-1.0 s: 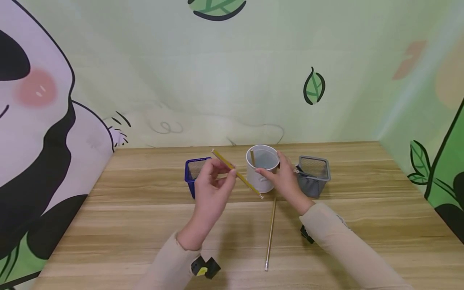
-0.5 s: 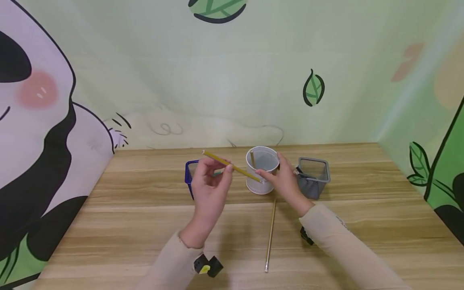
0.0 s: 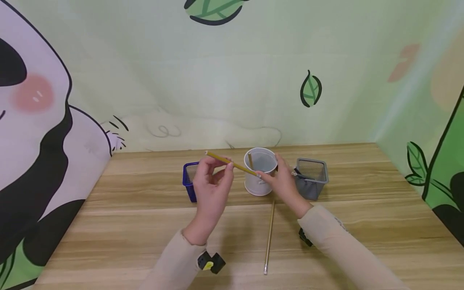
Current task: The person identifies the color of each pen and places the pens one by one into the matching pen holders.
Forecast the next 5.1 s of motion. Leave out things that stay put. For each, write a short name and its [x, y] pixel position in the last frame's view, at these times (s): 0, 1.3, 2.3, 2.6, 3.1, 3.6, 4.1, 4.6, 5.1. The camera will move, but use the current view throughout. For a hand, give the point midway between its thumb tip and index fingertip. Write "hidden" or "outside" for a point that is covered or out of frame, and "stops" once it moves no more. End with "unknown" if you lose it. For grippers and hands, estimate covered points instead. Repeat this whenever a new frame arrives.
yellow pencil: [232, 164] [248, 169] stops
left hand: [227, 162] [245, 165] [248, 166] [248, 166] [245, 165] [245, 165] [245, 167] [246, 173] [253, 184]

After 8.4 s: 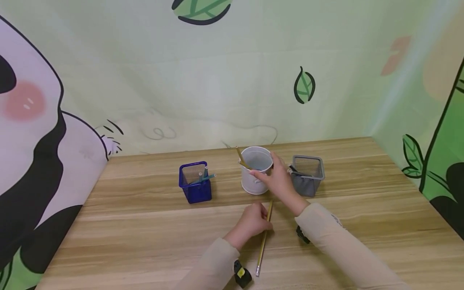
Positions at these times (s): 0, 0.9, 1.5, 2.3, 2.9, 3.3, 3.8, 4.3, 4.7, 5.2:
yellow pencil: [265, 238] [263, 240] [262, 238] [260, 231] [260, 220] [260, 214] [258, 206] [252, 193] [243, 180] [240, 170]
left hand: [262, 217] [261, 219] [258, 216] [257, 209] [255, 202] [255, 198] [252, 190] [243, 179] [234, 173] [232, 168]

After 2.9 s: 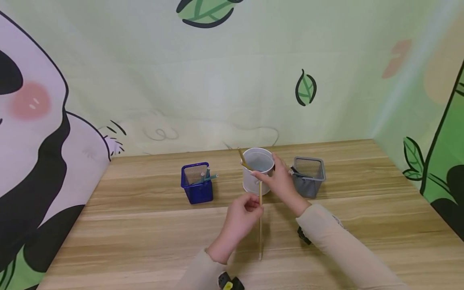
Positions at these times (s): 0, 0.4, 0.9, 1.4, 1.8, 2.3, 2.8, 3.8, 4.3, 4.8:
yellow pencil: [261, 220] [262, 215] [260, 206] [254, 194] [246, 180] [242, 170] [247, 170] stops
left hand: [257, 202] [257, 198] [254, 190] [245, 179] [236, 174] [235, 169] [241, 168] stops

